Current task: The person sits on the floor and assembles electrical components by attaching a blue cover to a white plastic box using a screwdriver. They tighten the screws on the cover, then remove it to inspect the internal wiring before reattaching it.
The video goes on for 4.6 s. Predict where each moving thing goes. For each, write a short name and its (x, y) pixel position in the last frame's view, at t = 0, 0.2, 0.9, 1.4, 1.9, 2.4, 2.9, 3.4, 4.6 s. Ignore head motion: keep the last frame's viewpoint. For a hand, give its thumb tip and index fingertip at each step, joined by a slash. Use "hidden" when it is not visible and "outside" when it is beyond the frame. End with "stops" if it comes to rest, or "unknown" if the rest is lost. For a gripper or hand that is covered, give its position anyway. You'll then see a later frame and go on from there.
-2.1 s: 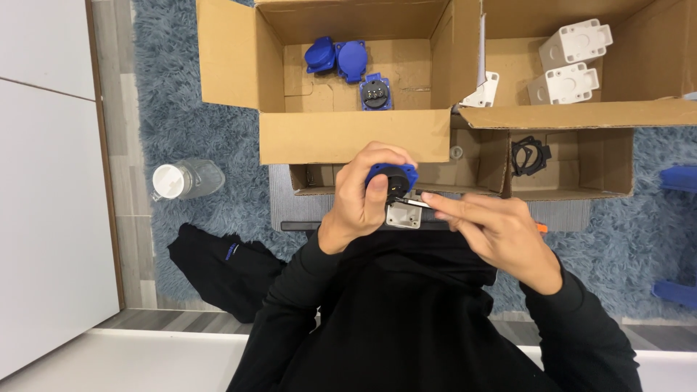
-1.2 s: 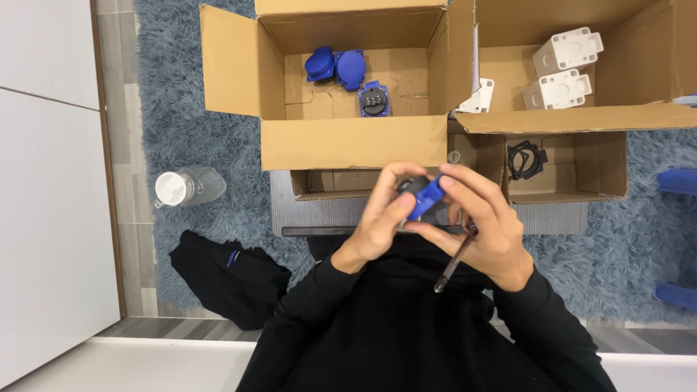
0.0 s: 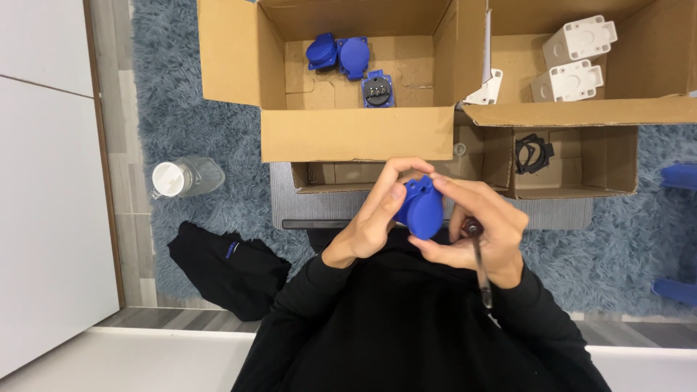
blue socket cover with black insert: (420, 207) (417, 204) (419, 203) (419, 198) (419, 198) (423, 198) (423, 203) (372, 187) (338, 98)
screwdriver with orange-red handle: (476, 240) (469, 237) (478, 228) (484, 230) (479, 228) (480, 230) (486, 237) (501, 247) (449, 252)
left hand: (398, 187)/(429, 167) (408, 206)/(432, 167) (415, 206)/(433, 179) (423, 211)/(426, 170) (428, 226)/(423, 165) (425, 220)/(431, 189) (426, 224)/(434, 187) (395, 205)/(367, 179) (375, 208)/(372, 185)
right hand: (417, 234)/(438, 182) (413, 228)/(437, 177) (441, 209)/(443, 183) (443, 207)/(447, 191) (433, 208)/(438, 186) (446, 209)/(444, 174) (445, 208)/(450, 191) (458, 218)/(458, 210) (429, 235)/(433, 228)

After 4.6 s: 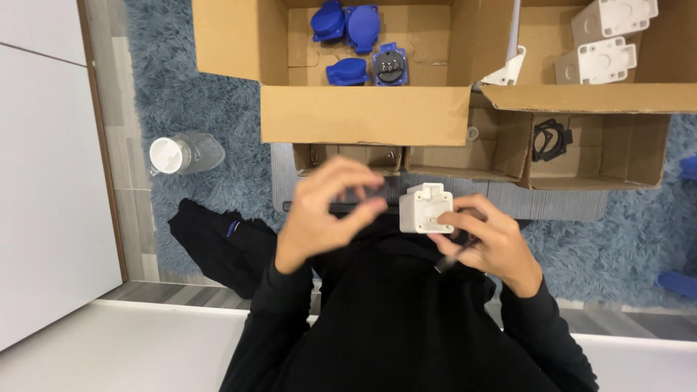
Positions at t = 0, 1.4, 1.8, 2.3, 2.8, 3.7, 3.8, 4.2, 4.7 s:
white plastic box: (427, 209) (449, 209) (444, 207) (446, 205) (446, 208) (445, 209) (445, 210) (445, 211) (480, 202)
screwdriver with orange-red handle: (457, 248) (495, 230) (492, 235) (491, 237) (488, 240) (488, 240) (488, 240) (488, 240) (483, 236)
left hand: (384, 203)/(381, 179) (442, 227)/(421, 185) (434, 227)/(417, 205) (432, 229)/(419, 208) stops
right hand: (437, 229)/(442, 223) (455, 218)/(454, 174) (448, 222)/(452, 175) (446, 225)/(453, 177) stops

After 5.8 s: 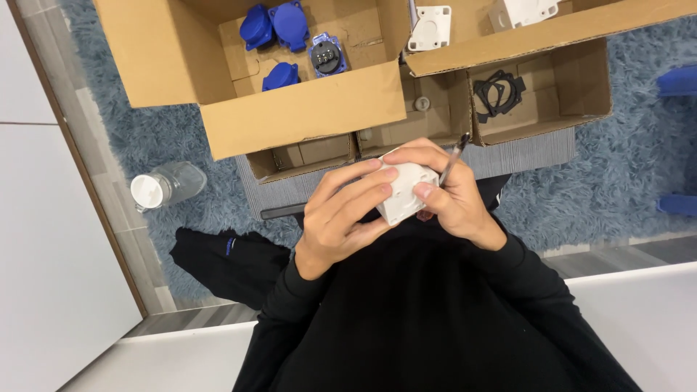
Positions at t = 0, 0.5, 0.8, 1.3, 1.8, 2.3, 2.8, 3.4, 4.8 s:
white plastic box: (406, 192) (404, 187) (409, 187) (397, 186) (393, 189) (405, 184) (409, 177) (408, 172) (397, 159)
screwdriver with orange-red handle: (442, 180) (443, 174) (449, 172) (439, 174) (432, 178) (444, 173) (448, 168) (460, 177) (454, 162)
left hand: (408, 210)/(392, 185) (403, 210)/(395, 185) (406, 207)/(401, 183) (391, 202)/(386, 186) (386, 205)/(383, 190) (399, 199)/(395, 183) (404, 191)/(400, 178) (415, 198)/(391, 163) (412, 189)/(376, 137)
right hand: (417, 189)/(387, 160) (417, 190)/(384, 161) (419, 184)/(388, 154) (407, 191)/(378, 161) (407, 192)/(375, 165) (418, 187)/(386, 159) (422, 183)/(392, 155) (427, 190)/(404, 134) (413, 178)/(395, 118)

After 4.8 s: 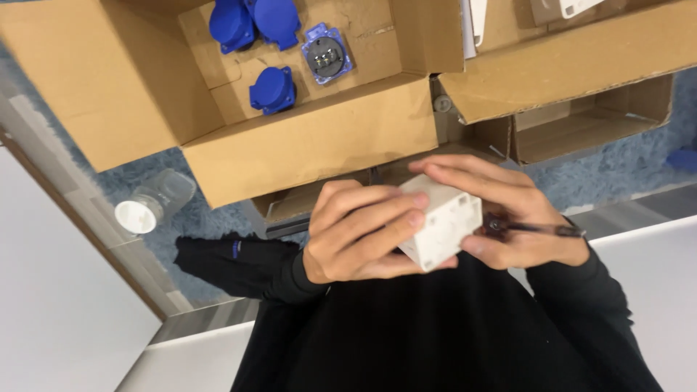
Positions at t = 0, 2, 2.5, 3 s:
white plastic box: (439, 221) (533, 248) (538, 93) outside
screwdriver with orange-red handle: (507, 226) (639, 285) hidden hidden
left hand: (456, 249)/(420, 211) (513, 267)/(512, 252) (468, 234)/(473, 222) (400, 221)/(393, 208)
right hand: (457, 239)/(431, 167) (551, 289)/(564, 205) unknown

